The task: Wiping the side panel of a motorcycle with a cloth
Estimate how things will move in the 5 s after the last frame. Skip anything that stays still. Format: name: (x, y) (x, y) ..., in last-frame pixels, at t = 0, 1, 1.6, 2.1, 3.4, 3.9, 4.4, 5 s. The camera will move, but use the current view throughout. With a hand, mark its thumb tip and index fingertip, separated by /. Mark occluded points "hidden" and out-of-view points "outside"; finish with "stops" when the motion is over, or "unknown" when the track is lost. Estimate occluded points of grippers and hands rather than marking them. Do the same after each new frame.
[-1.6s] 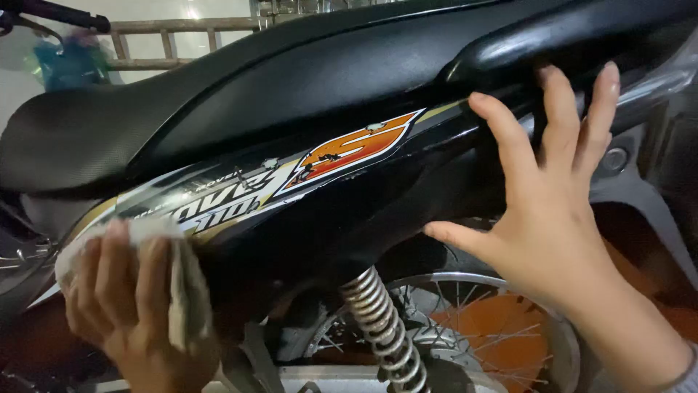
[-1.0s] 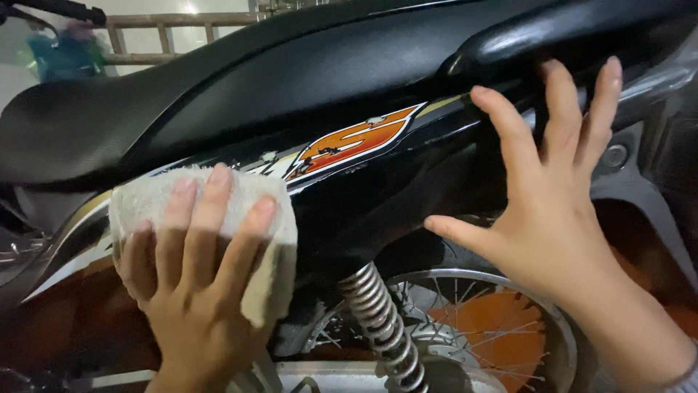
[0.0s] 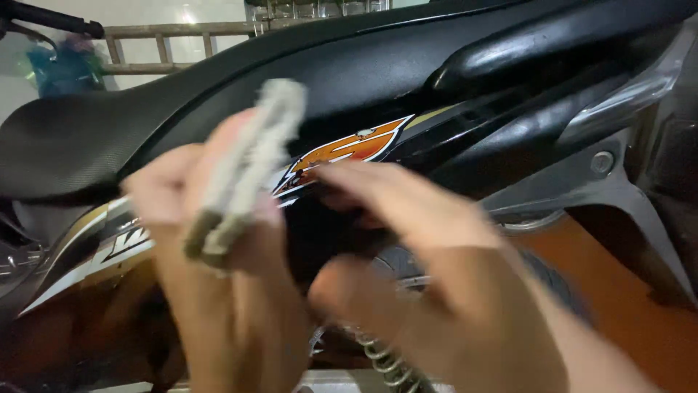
folded beige cloth: (249, 169) (585, 127) (547, 153) (534, 153) (603, 127) stops
left hand: (259, 186)/(244, 126) (165, 227)/(165, 181) (166, 229)/(160, 182) (161, 229)/(158, 182) (165, 232)/(157, 183) stops
right hand: (336, 280)/(310, 168) (507, 141)/(590, 87) (467, 174)/(551, 119) (454, 185)/(533, 112) (532, 149)/(622, 85) (528, 152)/(615, 88) stops

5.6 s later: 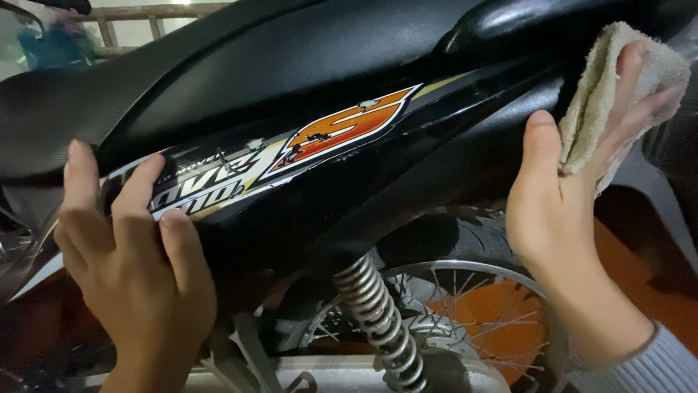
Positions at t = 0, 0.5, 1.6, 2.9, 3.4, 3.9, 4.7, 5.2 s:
folded beige cloth: (619, 100) (597, 114) (505, 132) (491, 134) (586, 111) (578, 123) (547, 112) (567, 106)
left hand: (165, 211)/(153, 161) (160, 214)/(153, 163) (151, 217)/(146, 166) (156, 218)/(146, 166) (151, 222)/(149, 173) stops
right hand: (542, 126)/(641, 60) (516, 135)/(614, 79) (420, 196)/(461, 127) (411, 208)/(442, 133) (503, 157)/(581, 60) (484, 152)/(559, 83) (487, 175)/(513, 87) (469, 153)/(529, 64)

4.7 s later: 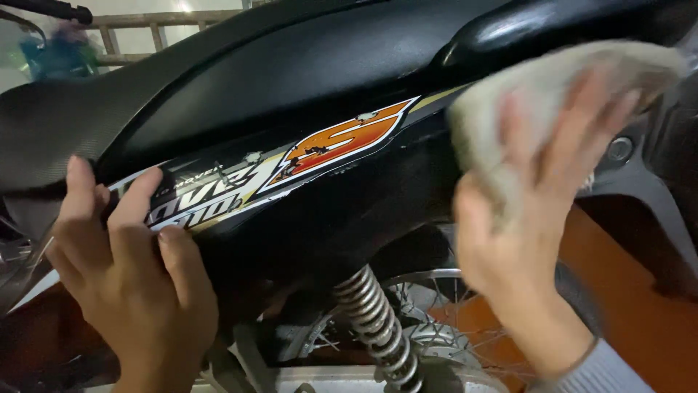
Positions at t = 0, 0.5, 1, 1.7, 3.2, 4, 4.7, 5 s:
folded beige cloth: (551, 118) (571, 112) (505, 132) (560, 118) (480, 148) (571, 126) (452, 186) (397, 216)
right hand: (491, 180)/(517, 94) (473, 159)/(533, 71) (412, 207)/(460, 109) (487, 187)/(522, 89) (376, 231)/(453, 132) (477, 171)/(540, 85) (392, 254)/(407, 180) (346, 283)/(339, 216)

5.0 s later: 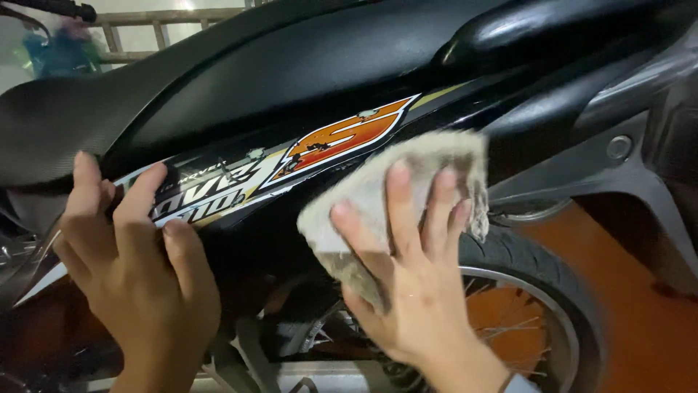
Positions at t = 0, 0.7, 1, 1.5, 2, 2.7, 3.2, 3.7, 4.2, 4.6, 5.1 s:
folded beige cloth: (398, 210) (567, 129) (495, 160) (561, 138) (554, 150) (549, 149) (617, 104) (601, 101) (530, 127) (544, 118) (506, 138)
right hand: (348, 276)/(341, 209) (465, 167)/(535, 82) (428, 230)/(445, 161) (484, 176)/(539, 108) (453, 185)/(525, 119) (466, 179)/(556, 103) (553, 130)/(644, 63) (522, 127)/(599, 54) (440, 178)/(491, 80) (452, 157)/(516, 79) (402, 206)/(469, 102)

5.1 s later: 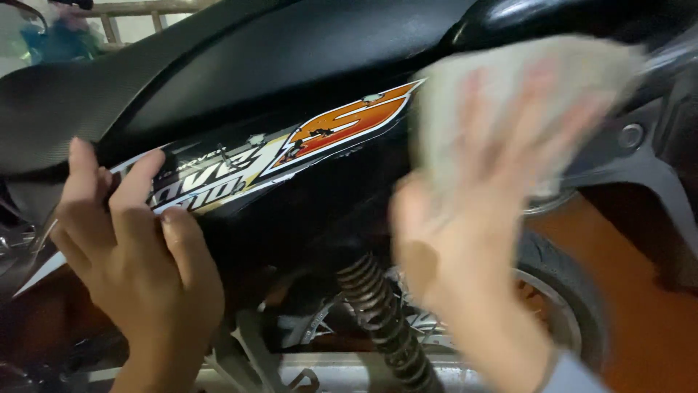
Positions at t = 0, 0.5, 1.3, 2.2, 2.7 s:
folded beige cloth: (518, 120) (451, 138) (511, 126) (414, 175) (419, 184)
right hand: (408, 193)/(480, 83) (387, 223)/(400, 124) (420, 224)/(476, 102) (355, 250)/(364, 173) (365, 270)/(365, 183)

